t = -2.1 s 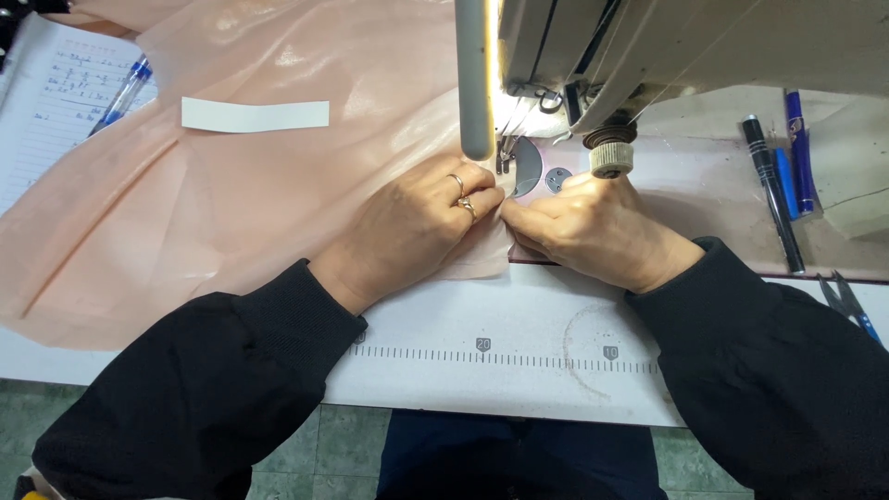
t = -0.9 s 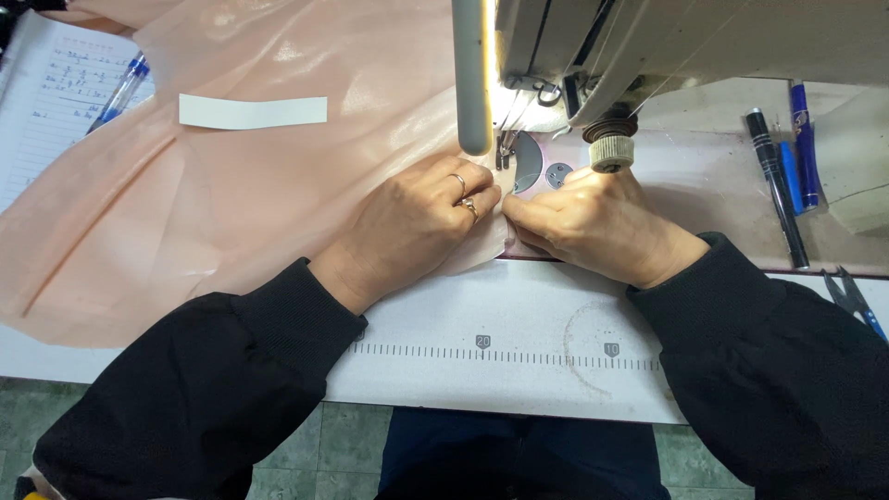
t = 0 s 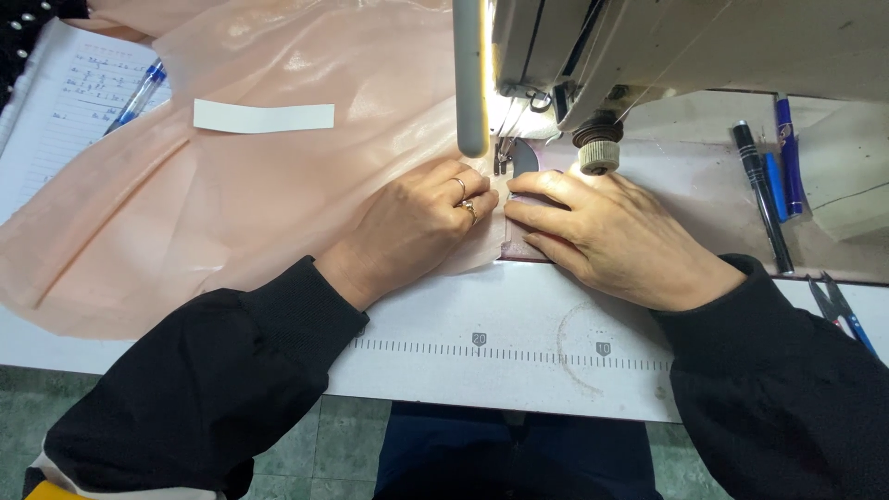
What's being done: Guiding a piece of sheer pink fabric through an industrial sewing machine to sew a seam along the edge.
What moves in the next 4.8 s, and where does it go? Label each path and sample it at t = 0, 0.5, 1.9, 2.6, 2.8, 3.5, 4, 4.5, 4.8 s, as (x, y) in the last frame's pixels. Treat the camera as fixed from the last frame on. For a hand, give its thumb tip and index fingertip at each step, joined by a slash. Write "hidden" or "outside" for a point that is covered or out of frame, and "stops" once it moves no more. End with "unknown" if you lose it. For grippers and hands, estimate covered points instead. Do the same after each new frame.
white paper strip: (264, 119) (264, 119) (437, 140) (496, 218) (492, 218) (489, 218) (488, 211) (486, 201) (487, 200)
left hand: (486, 194)/(479, 205) (489, 197)/(480, 206) (419, 190)/(415, 162) (492, 239)/(493, 230) (486, 227)/(485, 231) (490, 204)/(479, 222) (491, 199)/(480, 214) stops
right hand: (526, 237)/(510, 213) (526, 235)/(509, 213) (528, 238)/(507, 214) (527, 236)/(507, 210) (528, 234)/(507, 208) (531, 232)/(511, 211) (532, 223)/(509, 203) stops

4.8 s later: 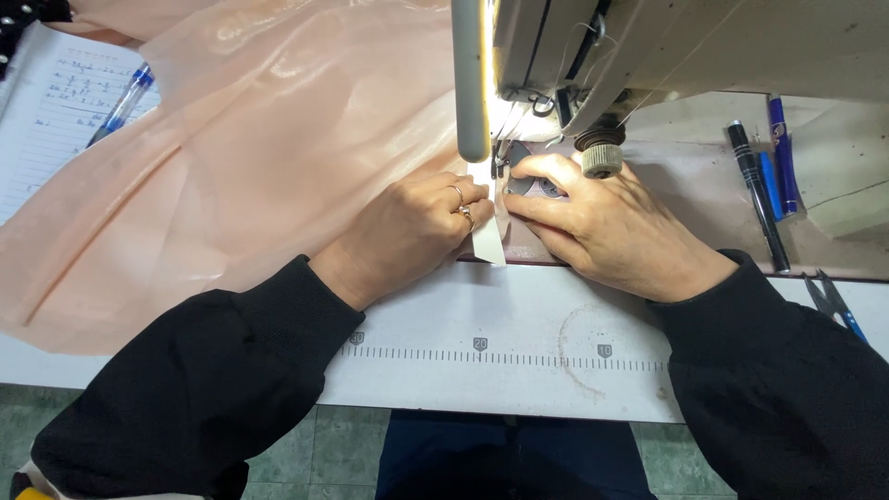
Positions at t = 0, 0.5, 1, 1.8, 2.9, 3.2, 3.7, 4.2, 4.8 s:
white paper strip: (485, 201) (482, 201) (480, 198) (480, 199) (481, 198) (481, 202) (300, 124) (308, 125) (308, 125)
left hand: (487, 206)/(483, 214) (483, 211)/(472, 218) (489, 252)/(460, 225) (491, 234)/(464, 221) (469, 204)/(465, 220) (480, 200)/(454, 225) (413, 169)/(415, 179) (480, 228)/(463, 234) (469, 227)/(458, 237)
right hand: (529, 222)/(509, 205) (533, 221)/(507, 204) (531, 219)/(506, 199) (533, 219)/(505, 204) (535, 213)/(507, 201) (528, 211)/(505, 199) (528, 206)/(506, 196) (523, 202)/(511, 195) (513, 209)/(505, 204)

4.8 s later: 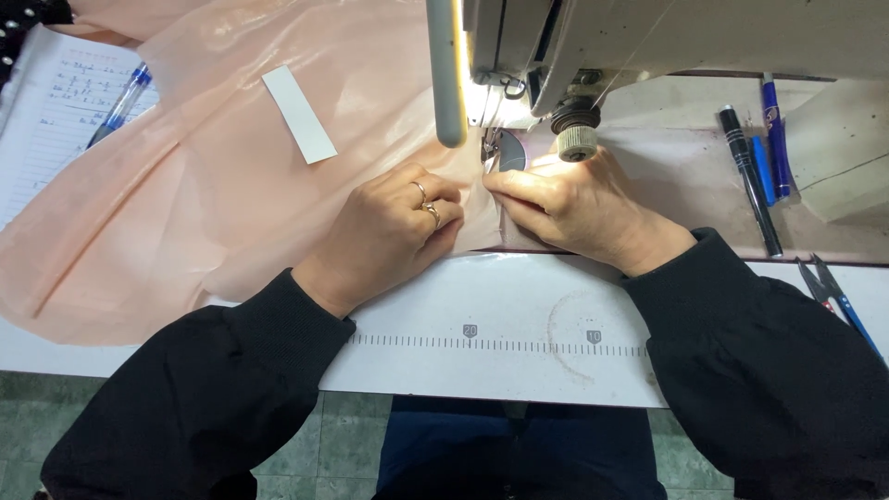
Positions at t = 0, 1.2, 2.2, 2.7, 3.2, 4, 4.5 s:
left hand: (457, 212)/(447, 223) (460, 224)/(452, 202) (466, 238)/(449, 205) (474, 239)/(455, 198) (463, 226)/(442, 203) (451, 224)/(435, 225) (451, 230)/(446, 227)
right hand: (503, 195)/(495, 190) (485, 212)/(508, 216) (464, 219)/(505, 218) (474, 218)/(506, 218) (475, 218)/(496, 214) (484, 215)/(489, 209) (520, 220)/(500, 211)

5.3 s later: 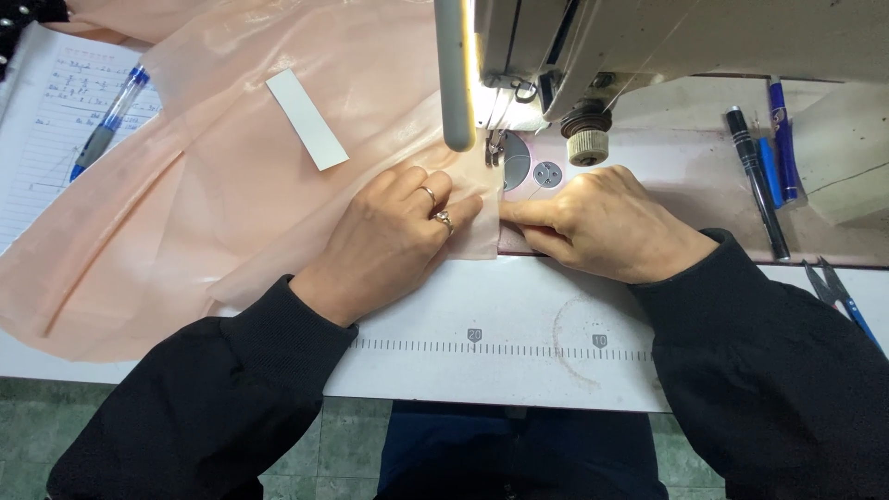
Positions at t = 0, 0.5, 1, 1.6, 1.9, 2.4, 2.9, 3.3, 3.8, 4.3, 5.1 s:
left hand: (456, 223)/(454, 214) (449, 217)/(442, 219) (449, 216)/(451, 207) (451, 225)/(450, 221) (457, 223)/(446, 223) (458, 201)/(455, 203) (461, 196)/(484, 189) (480, 217)/(487, 204) (471, 216)/(495, 197) (475, 214)/(498, 196) (472, 217)/(485, 206)
right hand: (525, 224)/(504, 218) (509, 217)/(522, 224) (490, 224)/(522, 226) (495, 226)/(493, 209) (513, 225)/(514, 223) (522, 230)/(521, 230) (522, 229)/(513, 225) (528, 228)/(509, 223) (528, 227)/(509, 221) stops

